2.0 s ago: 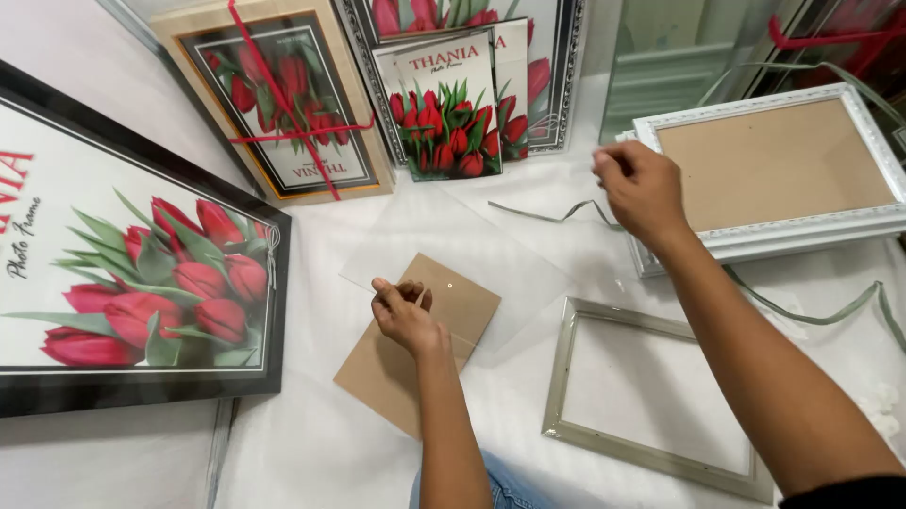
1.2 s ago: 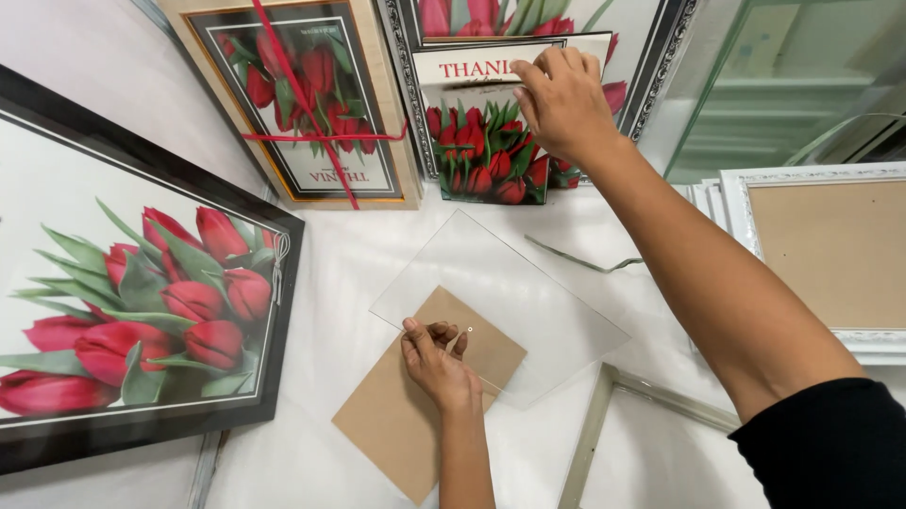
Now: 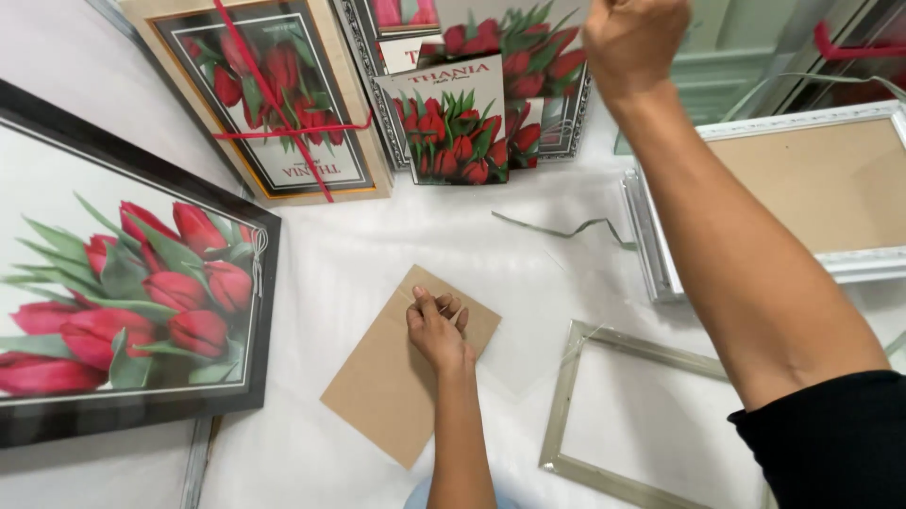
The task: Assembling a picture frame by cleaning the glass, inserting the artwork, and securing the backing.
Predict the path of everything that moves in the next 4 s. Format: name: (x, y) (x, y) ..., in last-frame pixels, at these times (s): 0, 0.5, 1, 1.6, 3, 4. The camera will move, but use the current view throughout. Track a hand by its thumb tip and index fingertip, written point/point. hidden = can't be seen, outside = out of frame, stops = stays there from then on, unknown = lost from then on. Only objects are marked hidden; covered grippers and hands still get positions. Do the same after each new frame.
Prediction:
clear glass pane: (488, 287) (458, 381) (488, 349) (494, 315) (481, 452) (481, 452)
tulip print sheet with beige back: (510, 21) (726, 209) (775, 375) (652, 349) (620, 376) (629, 368)
crumpled white tissue: outside outside outside outside (662, 433) (602, 460)
left hand: (413, 289)/(432, 297) (381, 342)/(406, 345) (392, 328)/(408, 319) (407, 310)/(410, 313) (571, 378)/(585, 357) (542, 346)/(576, 350)
right hand: outside/(587, 20) outside outside (774, 397)/(773, 390) (649, 451)/(640, 415) (551, 493)/(564, 423)

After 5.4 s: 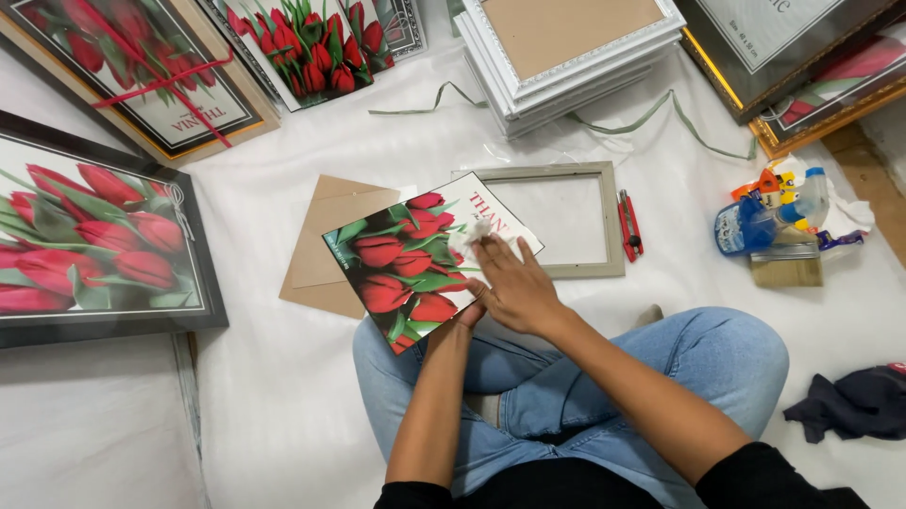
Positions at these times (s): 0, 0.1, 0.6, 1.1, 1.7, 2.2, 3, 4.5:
tulip print sheet with beige back: (429, 260) (435, 255) (462, 274) (438, 267) (465, 266) (541, 243) (569, 220) (501, 211)
crumpled white tissue: (474, 233) (492, 224) (465, 224) (501, 205) (522, 182) (616, 157) (491, 180) (663, 203)
left hand: (390, 287)/(445, 265) (385, 295)/(440, 272) (366, 310)/(428, 285) (351, 310)/(420, 283) (391, 244)/(466, 218) (455, 240)/(466, 226) (499, 232)/(501, 214) (431, 226)/(440, 208)
right hand: (464, 285)/(473, 247) (470, 272)/(487, 237) (453, 270)/(463, 231) (464, 251)/(502, 223) (495, 240)/(526, 205) (625, 201)/(623, 180) (484, 246)/(482, 194) (651, 149)/(591, 205)

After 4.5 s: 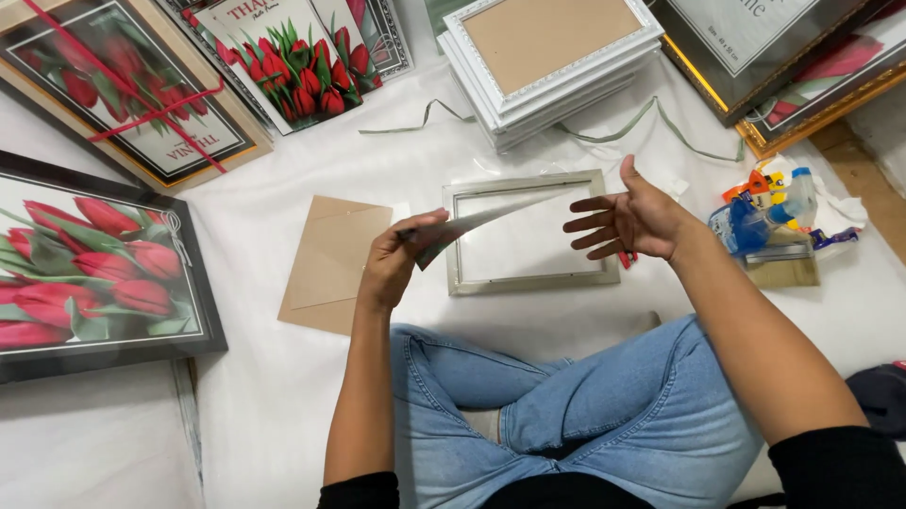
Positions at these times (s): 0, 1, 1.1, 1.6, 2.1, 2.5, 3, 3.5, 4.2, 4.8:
clear glass pane: (354, 256) (354, 256) (354, 256) (256, 273) (253, 246) (263, 234) (270, 235) (295, 271) (519, 176) (477, 139)
tulip print sheet with beige back: (488, 219) (636, 151) (629, 153) (391, 152) (383, 184) (393, 172) stops
crumpled white tissue: (662, 181) (662, 181) (662, 181) (662, 181) (662, 181) (662, 181) (662, 181) (662, 181) (649, 197) (625, 143)
left hand: (416, 237)/(424, 218) (465, 271)/(441, 265) (455, 264)/(427, 265) (363, 275)/(365, 294) (365, 273)/(373, 282) (362, 264)/(370, 273) (353, 262)/(369, 278) (259, 341)/(330, 309) (403, 228)/(436, 220) (404, 228)/(449, 225)
right hand: (630, 152)/(577, 209) (715, 182)/(711, 174) (707, 180)/(696, 160) (449, 160)/(447, 147) (420, 217)/(443, 221) (408, 267)/(422, 272) (396, 261)/(405, 263) (453, 293)/(452, 289) (644, 210)/(652, 192) (647, 160)/(643, 150)

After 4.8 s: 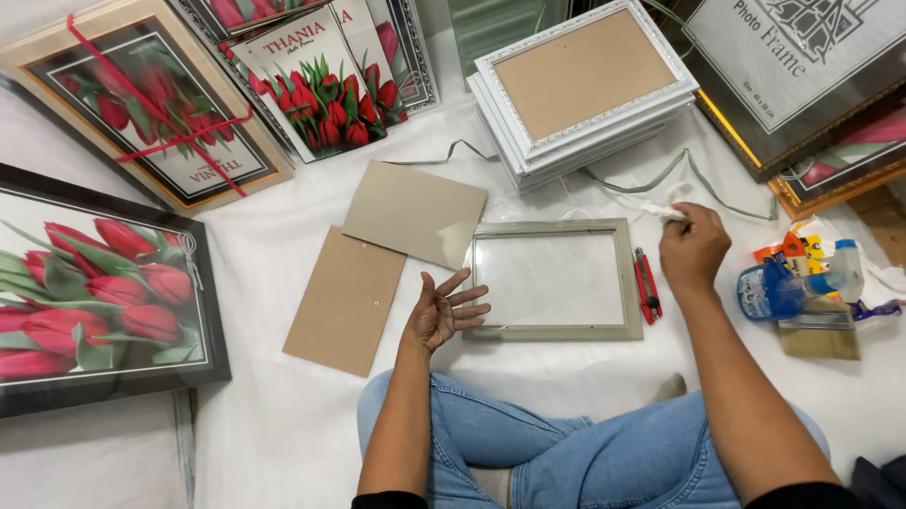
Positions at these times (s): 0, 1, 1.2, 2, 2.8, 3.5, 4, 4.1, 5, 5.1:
clear glass pane: (524, 257) (548, 278) (544, 279) (543, 277) (549, 278) (554, 272) (533, 273) (533, 270) (548, 272) (548, 275)
crumpled white tissue: (657, 206) (496, 337) (578, 287) (501, 320) (620, 221) (626, 196) (538, 311) (590, 257) (497, 256) (552, 209)
left hand: (419, 271)/(465, 270) (441, 265)/(486, 249) (440, 267)/(492, 255) (426, 267)/(475, 248) (431, 276)/(487, 261) (462, 283)/(484, 270) (426, 273)/(462, 259) (425, 271)/(464, 255) (453, 291)/(486, 278) (443, 286)/(487, 268)
right hand: (678, 223)/(674, 213) (483, 371)/(502, 310) (539, 326)/(569, 280) (487, 354)/(507, 300) (574, 261)/(601, 230) (575, 238)/(599, 204) (531, 347)/(539, 296) (548, 322)/(567, 278) (493, 307)/(497, 260) (532, 262)/(545, 222)

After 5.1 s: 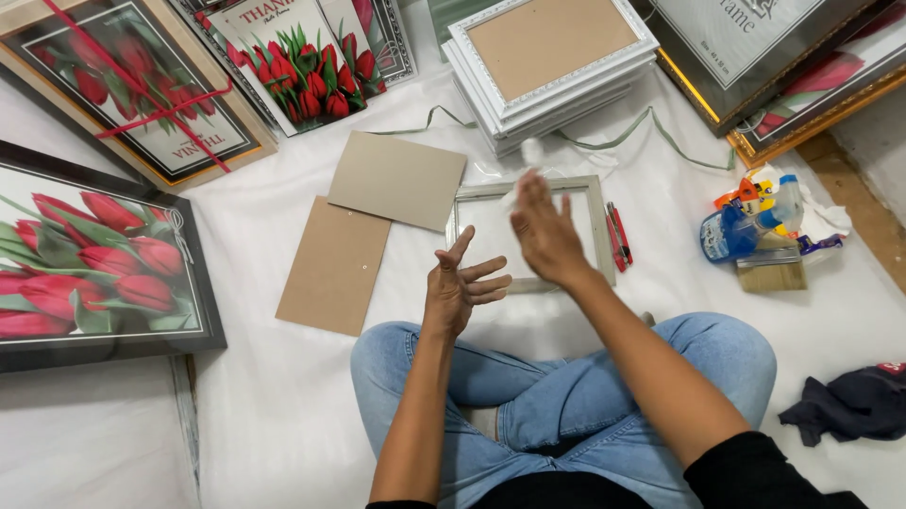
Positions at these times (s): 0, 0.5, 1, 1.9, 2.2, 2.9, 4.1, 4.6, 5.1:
crumpled white tissue: (527, 167) (466, 179) (580, 199) (472, 243) (564, 147) (645, 180) (506, 240) (547, 169) (548, 199)
left hand: (430, 242)/(470, 229) (428, 230)/(473, 215) (396, 227)/(444, 212) (438, 232)/(473, 223) (406, 240)/(458, 227) (395, 219)/(428, 210) (415, 234)/(449, 210) (421, 240)/(468, 219) (419, 234)/(462, 221)
right hand: (511, 213)/(521, 180) (452, 264)/(448, 209) (546, 251)/(558, 218) (452, 296)/(455, 240) (522, 202)/(537, 166) (624, 186)/(625, 185) (494, 306)/(495, 246) (497, 244)/(512, 190) (539, 250)/(537, 208)

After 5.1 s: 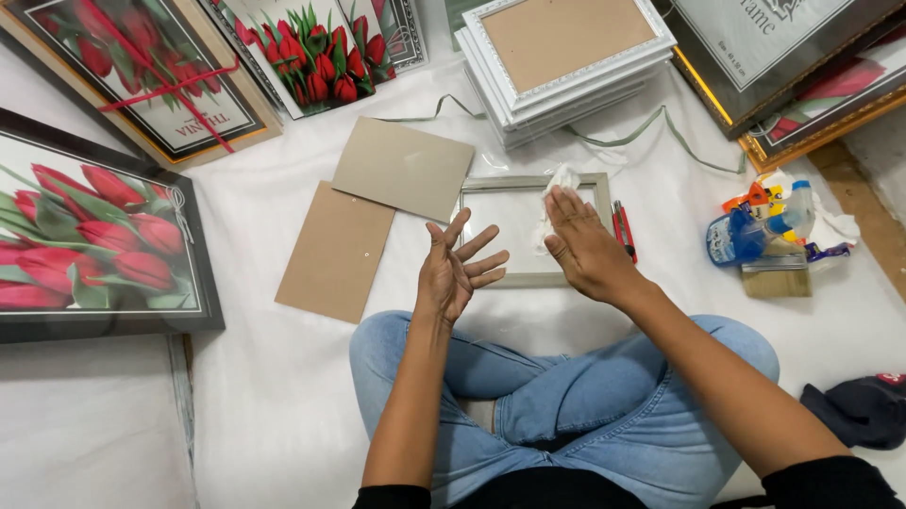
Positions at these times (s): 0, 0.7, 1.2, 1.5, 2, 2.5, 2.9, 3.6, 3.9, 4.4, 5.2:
clear glass pane: (515, 229) (522, 233) (514, 236) (518, 249) (533, 229) (521, 229) (506, 235) (515, 226) (510, 227) (534, 225) (533, 228)
crumpled white tissue: (559, 191) (629, 209) (686, 224) (686, 224) (686, 224) (686, 224) (686, 224) (686, 224) (671, 230) (566, 270) (508, 233)
blue spray bottle: (752, 230) (752, 230) (756, 225) (740, 217) (628, 242) (700, 220) (751, 225) stops
left hand: (422, 221)/(467, 210) (437, 225)/(473, 221) (434, 238)/(473, 230) (436, 247)/(481, 239) (447, 225)/(492, 216) (442, 234)/(487, 223) (430, 245)/(471, 229) (438, 231)/(481, 221) (436, 234)/(479, 224) (443, 227)/(484, 208) (445, 233)/(497, 216)
right hand: (544, 244)/(544, 200) (659, 237)/(664, 222) (758, 216)/(799, 199) (732, 186)/(740, 172) (578, 242)/(587, 237) (692, 178)/(692, 166) (783, 192)/(777, 192) (648, 221)/(651, 196) (657, 232)/(653, 218) (520, 310)/(537, 270) (488, 278)/(503, 229)

